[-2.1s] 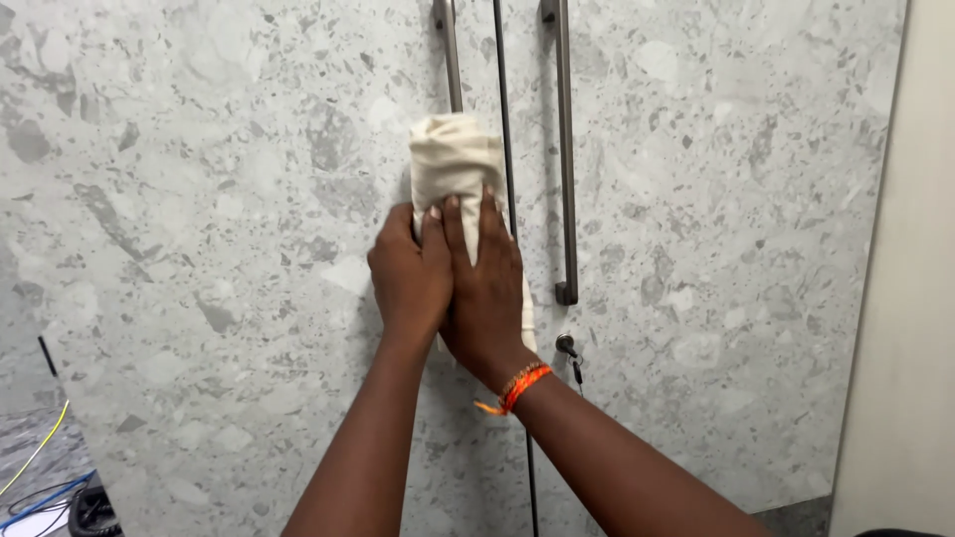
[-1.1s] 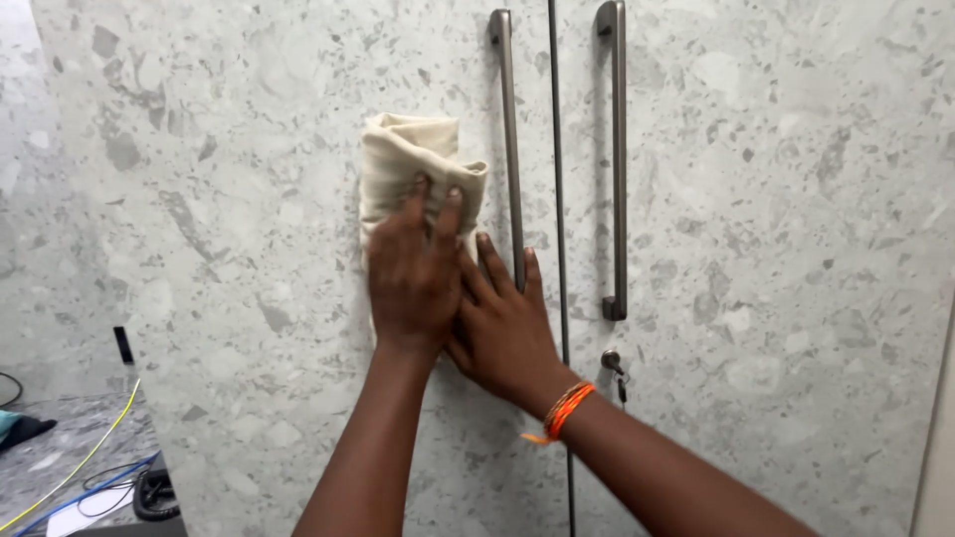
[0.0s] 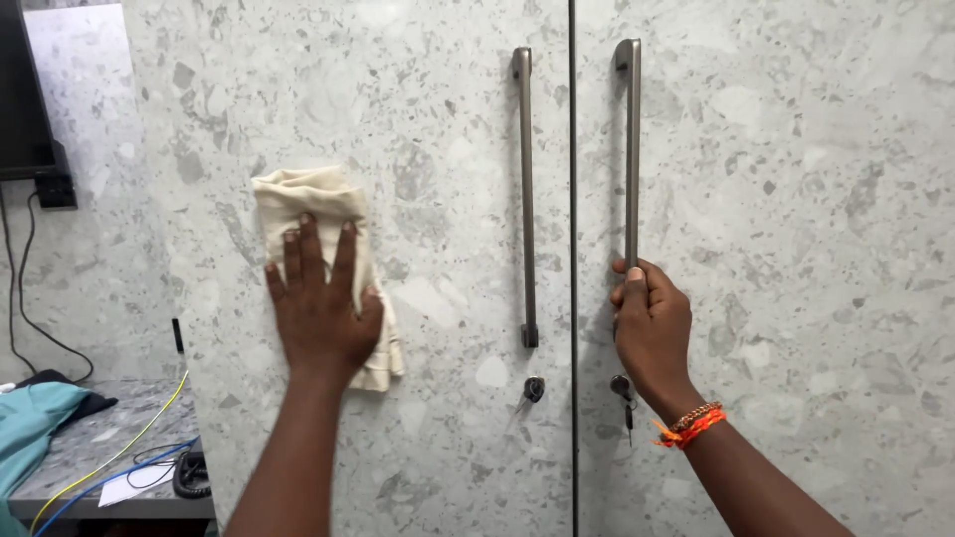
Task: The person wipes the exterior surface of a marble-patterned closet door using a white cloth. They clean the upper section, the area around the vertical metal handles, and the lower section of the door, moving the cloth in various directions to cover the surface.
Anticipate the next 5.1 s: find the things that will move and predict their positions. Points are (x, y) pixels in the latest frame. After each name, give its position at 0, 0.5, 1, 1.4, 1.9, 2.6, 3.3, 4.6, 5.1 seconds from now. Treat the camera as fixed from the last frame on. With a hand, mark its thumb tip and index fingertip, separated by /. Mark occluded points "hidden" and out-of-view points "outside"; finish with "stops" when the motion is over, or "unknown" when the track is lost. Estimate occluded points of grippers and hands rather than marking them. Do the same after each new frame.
white folded cloth: (325, 276) (244, 292) (230, 320) (259, 300) (248, 304) (270, 305) (275, 326) (408, 305) (378, 293)
left hand: (367, 287)/(344, 221) (295, 300)/(238, 235) (272, 336)/(229, 264) (306, 324)/(271, 249) (294, 324)/(256, 253) (317, 323)/(270, 250) (319, 338)/(276, 269) (440, 329)/(417, 255) (423, 279)/(338, 245)

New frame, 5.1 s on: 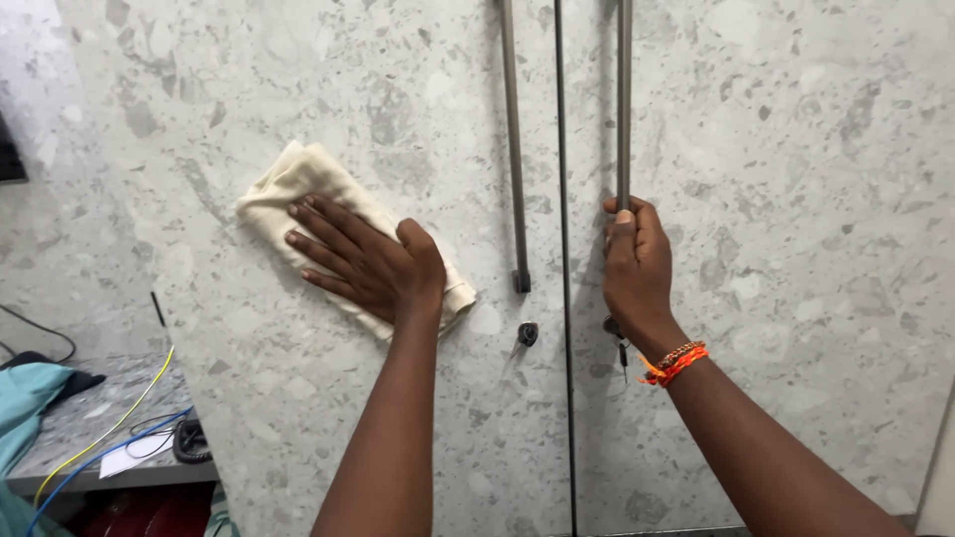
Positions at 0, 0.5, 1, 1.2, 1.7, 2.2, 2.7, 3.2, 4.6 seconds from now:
white folded cloth: (355, 246) (454, 273) (395, 230) (377, 221) (293, 280) (273, 275) (398, 266) (314, 259) (201, 304)
left hand: (402, 230)/(309, 198) (486, 325)/(503, 241) (448, 250)/(394, 170) (429, 243)/(370, 159) (347, 296)/(283, 226) (331, 281)/(249, 226) (436, 299)/(405, 212) (366, 275)/(309, 198) (252, 313)/(185, 246)
right hand: (623, 207)/(606, 207) (629, 208)/(611, 207) (619, 212)/(602, 206) (618, 214)/(603, 205) (613, 217)/(600, 205) (615, 217)/(603, 207) (617, 218)/(606, 206) (612, 217)/(599, 205) (608, 219)/(597, 207)

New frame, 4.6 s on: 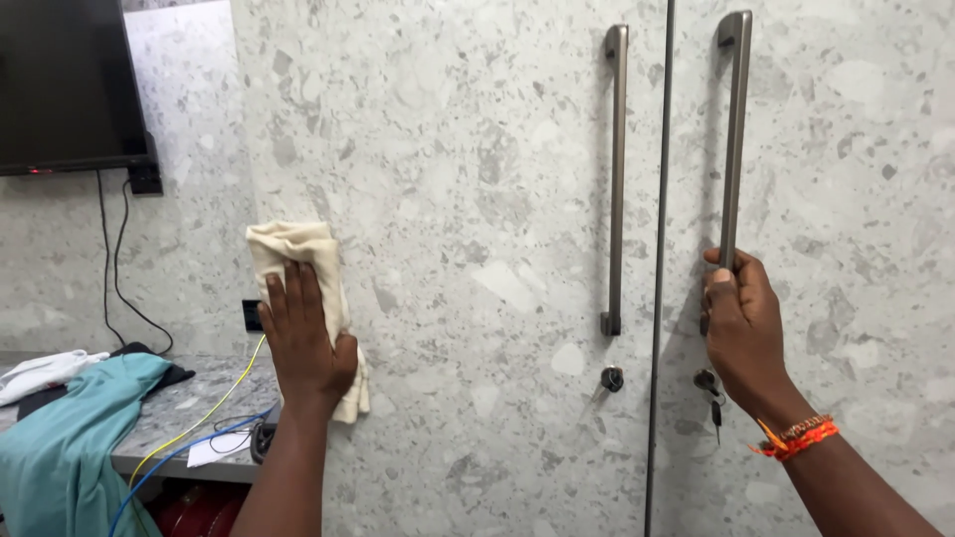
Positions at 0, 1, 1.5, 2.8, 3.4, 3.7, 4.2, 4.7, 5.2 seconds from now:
white folded cloth: (307, 319) (508, 283) (529, 284) (606, 295) (614, 305) (655, 296) (676, 273) stops
left hand: (348, 332)/(303, 265) (557, 303)/(518, 225) (574, 297)/(540, 217) (679, 310)/(634, 242) (677, 330)/(615, 243) (679, 321)/(622, 238) (659, 298)/(648, 229) (628, 319)/(662, 233) (631, 296)/(631, 213)
right hand: (716, 271)/(703, 257) (711, 278)/(710, 257) (688, 290)/(714, 247) (648, 300)/(668, 255) (633, 262)/(613, 258) (673, 255)/(677, 246) (664, 284)/(664, 236) (645, 307)/(668, 237) (636, 291)/(654, 227)

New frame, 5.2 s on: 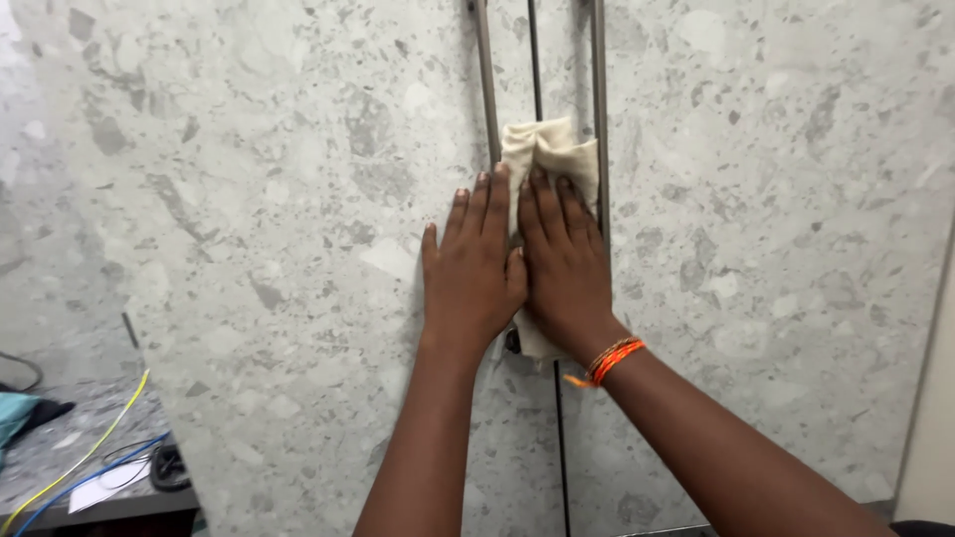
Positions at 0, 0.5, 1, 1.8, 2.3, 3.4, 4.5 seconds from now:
white folded cloth: (551, 231) (561, 267) (564, 310) (660, 202) (720, 188) (806, 219) (707, 220)
left hand: (513, 251)/(501, 168) (520, 273)/(512, 195) (513, 281)/(502, 197) (540, 274)/(497, 197) (517, 281)/(501, 199) (538, 270)/(565, 209) (521, 270)/(550, 225)
right hand: (517, 247)/(525, 180) (528, 269)/(526, 251) (549, 311)/(536, 290) (639, 201)/(642, 172) (673, 212)/(701, 152) (766, 225)/(826, 176) (682, 260)/(682, 207)

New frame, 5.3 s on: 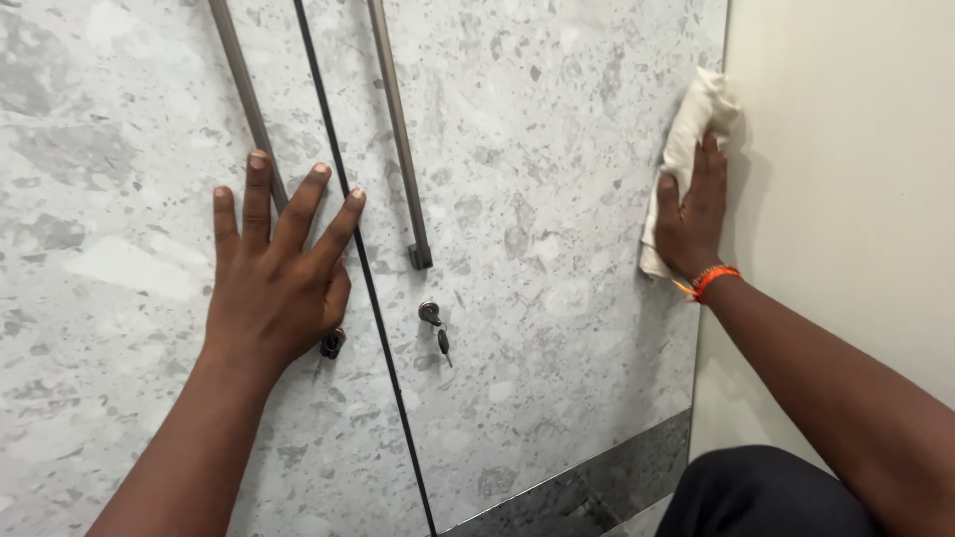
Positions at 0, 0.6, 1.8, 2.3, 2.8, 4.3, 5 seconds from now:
white folded cloth: (686, 176) (693, 187) hidden hidden (709, 179) (697, 224) (723, 243)
left hand: (334, 264)/(359, 203) (331, 262)/(359, 208) (335, 242)/(374, 198) (344, 243)/(358, 204) (347, 251)/(358, 211) (383, 264)/(386, 219) (372, 285)/(370, 244)

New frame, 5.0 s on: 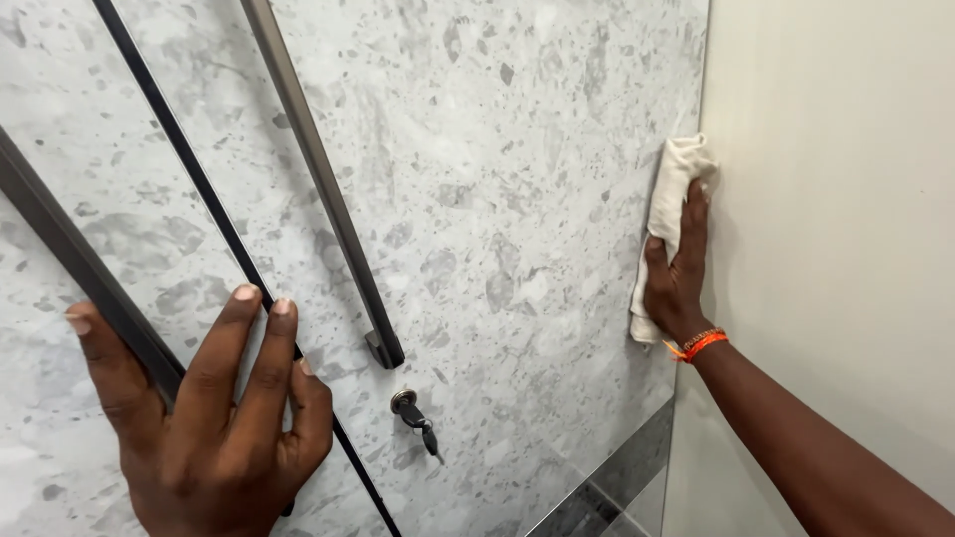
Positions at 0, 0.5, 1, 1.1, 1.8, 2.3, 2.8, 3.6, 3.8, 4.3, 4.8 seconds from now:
white folded cloth: (668, 239) (684, 219) (526, 265) (529, 259) (609, 237) (596, 242) (629, 212) (451, 281) (403, 268) (389, 240) (433, 328)
left hand: (290, 374)/(279, 322) (283, 396)/(266, 346) (267, 378)/(261, 328) (262, 374)/(255, 325) (269, 358)/(267, 313) (276, 360)/(272, 319) (276, 355)/(273, 306) (271, 356)/(274, 299) (274, 357)/(276, 297) (274, 360)/(272, 298) (274, 363)/(269, 301)
right hand: (649, 200)/(688, 144) (654, 222)/(693, 165) (515, 287)/(530, 228) (510, 289)/(515, 234) (582, 239)/(628, 185) (545, 263)/(572, 212) (589, 219)/(631, 166) (435, 300)/(420, 253) (396, 318)/(383, 267) (387, 295)/(352, 239) (424, 364)/(397, 350)

